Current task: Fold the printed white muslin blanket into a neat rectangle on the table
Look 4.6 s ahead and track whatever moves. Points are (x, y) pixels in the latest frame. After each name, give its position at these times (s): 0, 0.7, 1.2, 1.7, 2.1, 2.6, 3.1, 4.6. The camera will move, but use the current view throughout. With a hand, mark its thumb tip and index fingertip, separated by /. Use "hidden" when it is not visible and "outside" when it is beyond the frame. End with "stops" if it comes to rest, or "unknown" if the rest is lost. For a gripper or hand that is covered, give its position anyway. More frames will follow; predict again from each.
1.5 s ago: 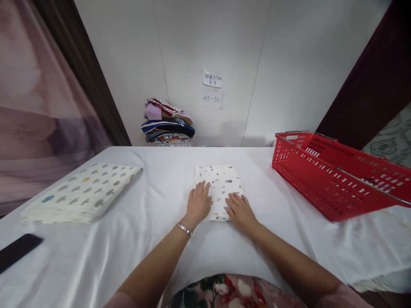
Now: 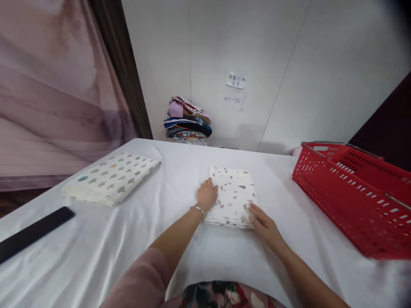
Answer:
white muslin blanket with small prints: (231, 194) (240, 192) stops
left hand: (216, 186)/(212, 179) (228, 198)/(220, 188) (221, 188)/(219, 180) (221, 184)/(221, 177) (214, 178)/(214, 173) (208, 178)/(208, 174) (217, 188)/(218, 188) (214, 192)/(220, 190)
right hand: (251, 218)/(248, 208) (257, 189)/(254, 179) (226, 198)/(224, 189) (226, 217)/(224, 201) (231, 223)/(226, 207) (229, 224)/(225, 208) (227, 205)/(229, 203) (227, 212)/(224, 206)

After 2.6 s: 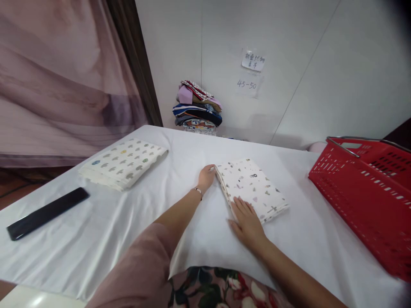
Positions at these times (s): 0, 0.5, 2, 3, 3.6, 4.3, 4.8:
white muslin blanket with small prints: (250, 188) (250, 188) (250, 188) (247, 190) (249, 189) (247, 185) (246, 181)
left hand: (214, 170)/(214, 166) (223, 182)/(224, 181) (220, 185)/(226, 184) (222, 184)/(219, 173) (220, 177)/(216, 168) (215, 177)/(212, 178) (213, 177)/(210, 179)
right hand: (233, 220)/(230, 203) (233, 201)/(234, 199) (232, 208)/(229, 201) (267, 186)/(272, 179) (261, 180)/(262, 177) (233, 205)/(229, 191) (237, 210)/(233, 194)

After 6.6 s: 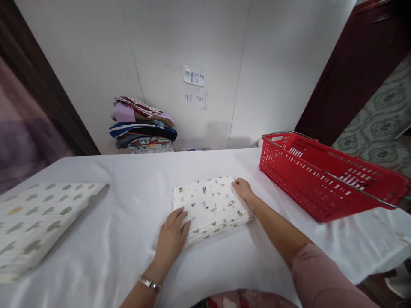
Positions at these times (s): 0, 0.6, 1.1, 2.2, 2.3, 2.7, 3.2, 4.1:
right hand: (233, 183)/(234, 186) (232, 180)/(234, 184) (238, 193)/(238, 196) (244, 203)/(247, 209) (244, 204)/(247, 210) (223, 203)/(222, 189) (221, 194)/(224, 184) (230, 186)/(231, 179)

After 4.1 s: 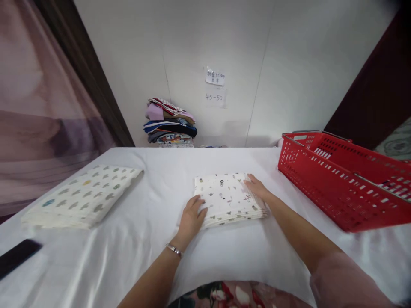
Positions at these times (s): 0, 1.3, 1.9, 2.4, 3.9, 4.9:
white muslin blanket with small prints: (227, 199) (214, 214) (206, 211) (200, 213) (213, 206) (215, 195)
left hand: (204, 208)/(203, 201) (183, 215)/(185, 214) (189, 218)/(186, 213) (187, 225)/(185, 215) (189, 225)/(182, 212) (187, 208)/(186, 198)
right hand: (245, 182)/(247, 175) (194, 229)/(186, 212) (197, 215)/(190, 203) (196, 226)/(186, 214) (230, 185)/(231, 179) (241, 199)/(238, 200)

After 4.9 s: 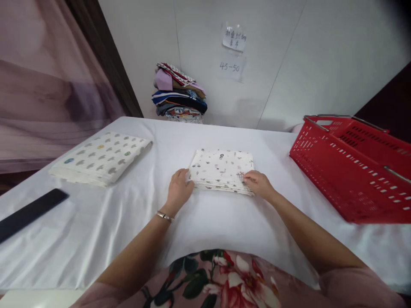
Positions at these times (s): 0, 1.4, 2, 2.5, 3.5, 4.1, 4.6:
left hand: (191, 180)/(191, 171) (208, 181)/(210, 182) (207, 179)/(208, 181) (207, 181)/(207, 182) (209, 183)/(210, 181) (217, 182)/(215, 185) (214, 186)/(214, 187)
right hand: (245, 178)/(242, 180) (255, 190)/(250, 192) (256, 191)/(250, 192) (254, 190)/(249, 191) (252, 193)/(249, 193) (237, 185)/(235, 187) (238, 190)/(234, 190)

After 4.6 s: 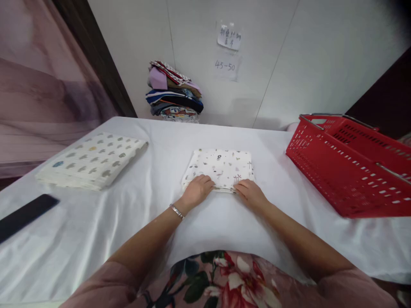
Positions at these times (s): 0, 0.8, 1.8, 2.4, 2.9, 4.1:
white muslin blanket with small prints: (220, 169) (220, 169) (220, 169) (220, 173) (203, 178) (185, 175)
left hand: (214, 187)/(213, 187) (206, 176)/(206, 169) (208, 169)/(204, 161) (200, 167)/(192, 165) (181, 162)/(178, 163) (174, 176)/(177, 172)
right hand: (237, 190)/(234, 190) (219, 201)/(213, 187) (231, 167)/(233, 159) (242, 171)/(244, 163) (231, 188)/(231, 174) (186, 179)/(184, 181)

